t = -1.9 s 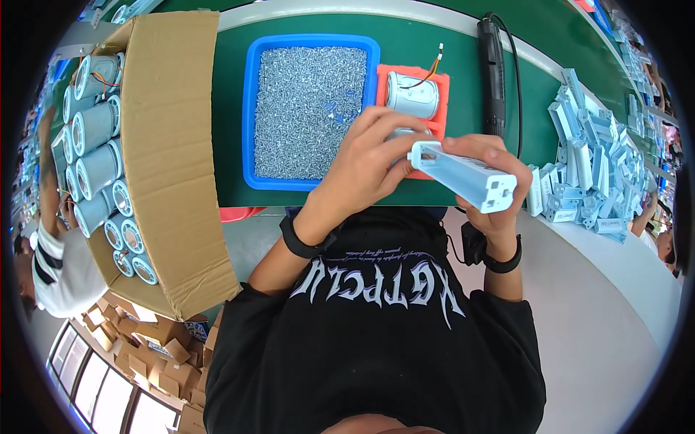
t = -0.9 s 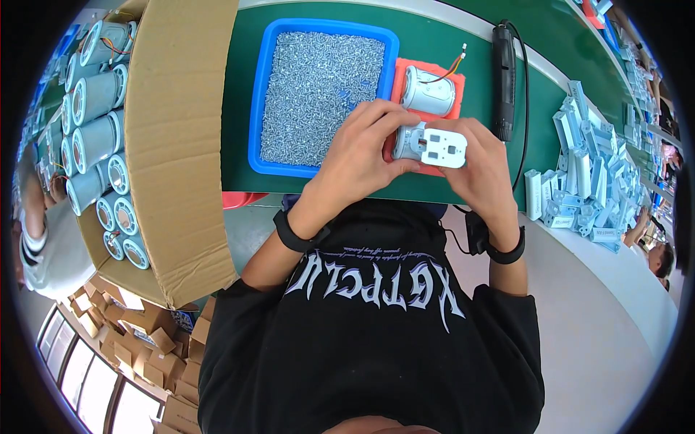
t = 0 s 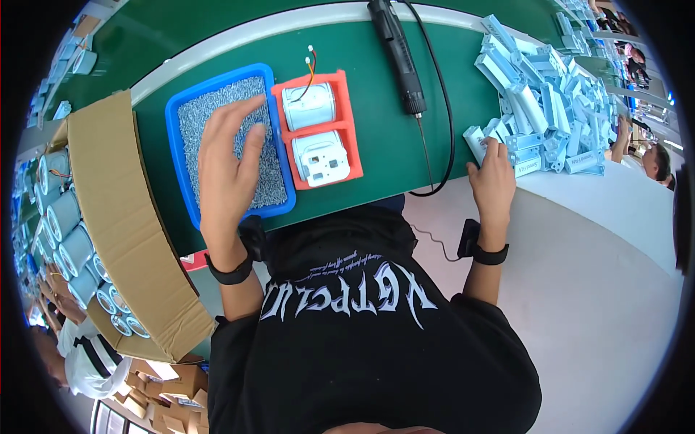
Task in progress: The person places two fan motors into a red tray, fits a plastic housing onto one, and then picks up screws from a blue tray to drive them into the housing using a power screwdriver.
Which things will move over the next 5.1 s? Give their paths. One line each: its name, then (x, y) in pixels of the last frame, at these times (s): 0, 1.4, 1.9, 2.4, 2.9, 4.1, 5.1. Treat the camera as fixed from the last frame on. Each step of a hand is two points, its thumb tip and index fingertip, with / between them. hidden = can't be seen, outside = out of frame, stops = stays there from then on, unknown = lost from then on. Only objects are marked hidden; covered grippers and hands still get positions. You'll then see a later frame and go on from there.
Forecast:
light blue plastic housing: (477, 144) (314, 68) (323, 75) (315, 84) (299, 107) (315, 96) (315, 96)
black power screwdriver: (397, 56) (397, 56) (397, 56) (397, 56) (397, 56) (418, 43) (612, 174)
left hand: (269, 135)/(267, 104) (312, 105)/(319, 85) (321, 107)/(324, 82) (312, 129)/(303, 85) (314, 131)/(303, 90) (262, 178)/(259, 160) (328, 165)/(324, 154)
right hand: (476, 165)/(486, 141) (346, 112)/(355, 36) (348, 116)/(349, 47) (323, 116)/(317, 85) (328, 114)/(312, 90) (409, 47)/(409, 24) unknown

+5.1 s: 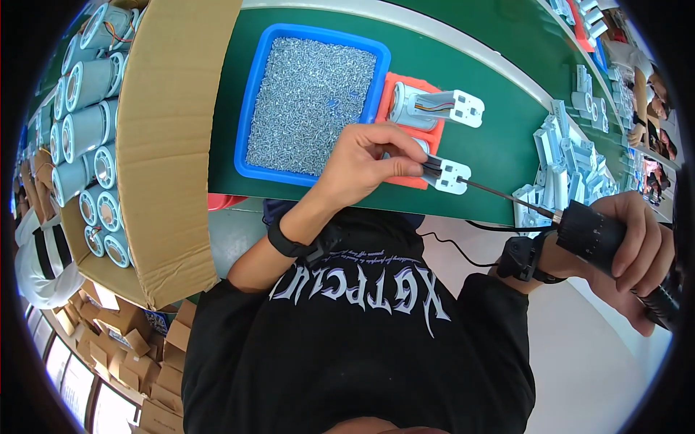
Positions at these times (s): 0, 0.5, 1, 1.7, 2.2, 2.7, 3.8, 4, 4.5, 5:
black power screwdriver: (619, 258) (617, 250) (603, 262) (584, 266) (573, 278) (618, 253) (589, 262) (586, 260) (579, 255) (605, 247)
left hand: (417, 167)/(420, 156) (417, 170)/(427, 163) (386, 147)/(390, 132) (364, 142)/(370, 139) (399, 161)/(407, 149) (403, 164)/(413, 155) (335, 149)/(344, 137) (334, 143)/(343, 135) (382, 145)/(392, 137) (397, 148)/(407, 144)
right hand: (641, 338)/(665, 289) (645, 324)/(667, 274) (620, 348)/(648, 301) (591, 338)/(643, 303) (580, 352)/(624, 319) (646, 320)/(663, 284) (598, 366)/(643, 307) unknown

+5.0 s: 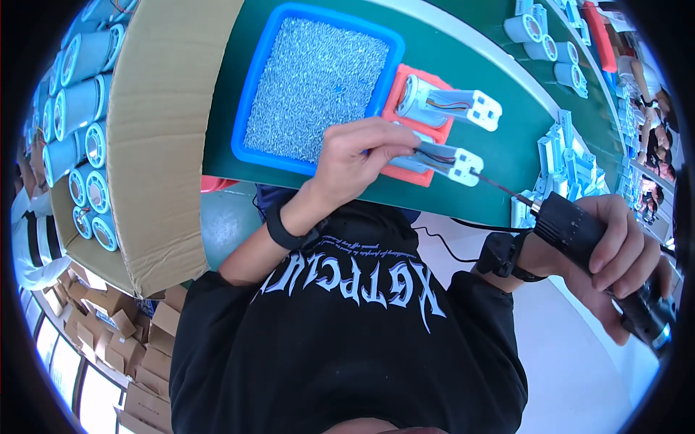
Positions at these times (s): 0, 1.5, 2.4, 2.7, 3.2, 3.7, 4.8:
black power screwdriver: (603, 263) (621, 283) (614, 287) (608, 290) (590, 268) (587, 275) (602, 284)
pair of assembled light blue fans: (532, 33) outside (509, 82) (497, 87) stops
left hand: (403, 142)/(414, 138) (507, 15)/outside (485, 125)/(517, 101) (520, 110)/(525, 70) (319, 148)/(325, 133) (331, 118)/(333, 110) (407, 144)/(417, 136)
right hand: (617, 348)/(656, 294) (605, 339)/(658, 283) (595, 352)/(653, 292) (589, 367)/(656, 301) (591, 373)/(658, 307) (591, 376)/(649, 313) (607, 367)/(639, 332)

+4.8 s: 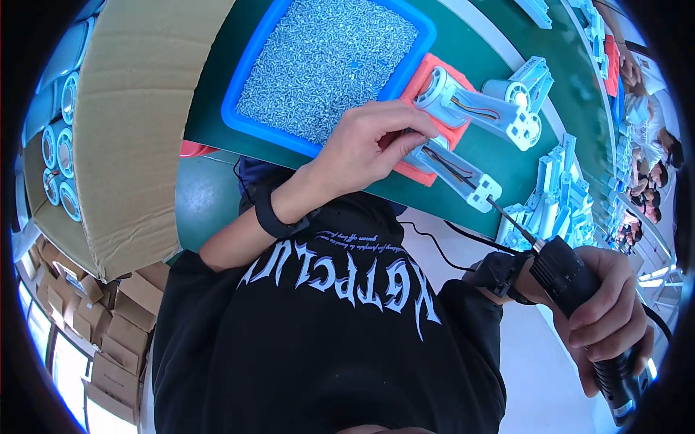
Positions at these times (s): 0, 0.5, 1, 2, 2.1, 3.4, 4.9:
black power screwdriver: (592, 320) (583, 311) (577, 303) (636, 295) (636, 295) (636, 281) (627, 260)
left hand: (420, 140)/(433, 135) (424, 140)/(433, 139) (422, 140)/(429, 139) (473, 114)/(486, 111) (473, 114)/(486, 112) (464, 108)/(481, 108) (398, 78)/(406, 72)
right hand: (583, 395)/(619, 371) (588, 375)/(628, 357) (592, 357)/(627, 357) (633, 380)/(649, 345) (635, 377)/(651, 341) unknown

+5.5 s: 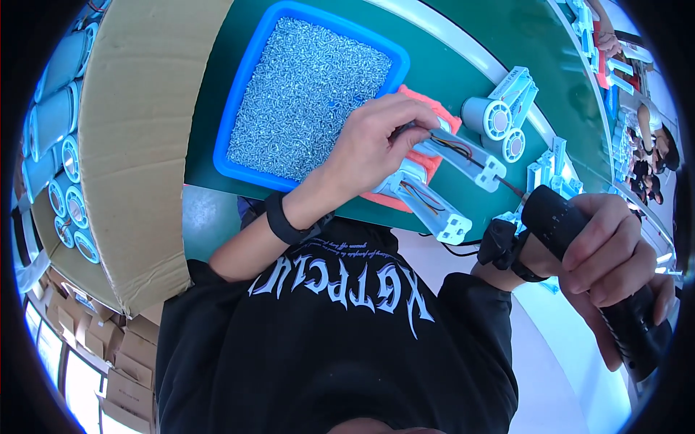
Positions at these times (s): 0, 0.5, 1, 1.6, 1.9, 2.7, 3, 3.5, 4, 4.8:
black power screwdriver: (595, 273) (617, 288) (611, 291) (593, 276) (592, 278) (595, 266) (597, 258) (599, 255) (608, 270) (593, 279)
right hand: (594, 376)/(641, 329) (619, 368)/(648, 338) (608, 379)/(644, 347) (583, 391)/(635, 348) (578, 393)/(632, 348) (577, 382)/(630, 326) (590, 374)/(620, 303) (601, 363)/(650, 306) (614, 363)/(651, 317) (596, 373)/(652, 326)

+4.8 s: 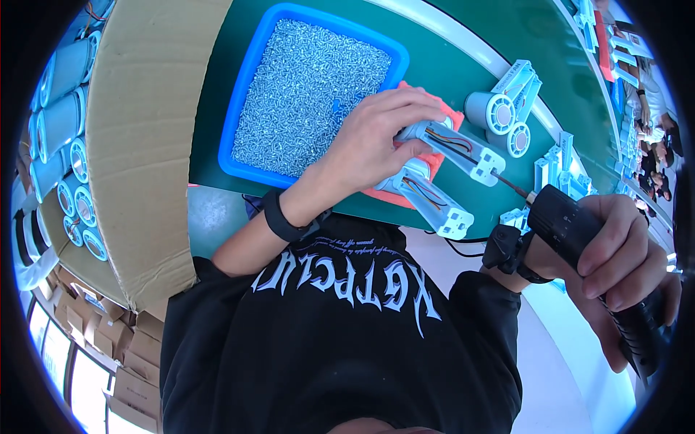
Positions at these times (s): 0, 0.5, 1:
black power screwdriver: (599, 273) (596, 275) (631, 305)
right hand: (603, 373)/(661, 322) (596, 369)/(635, 336) unknown

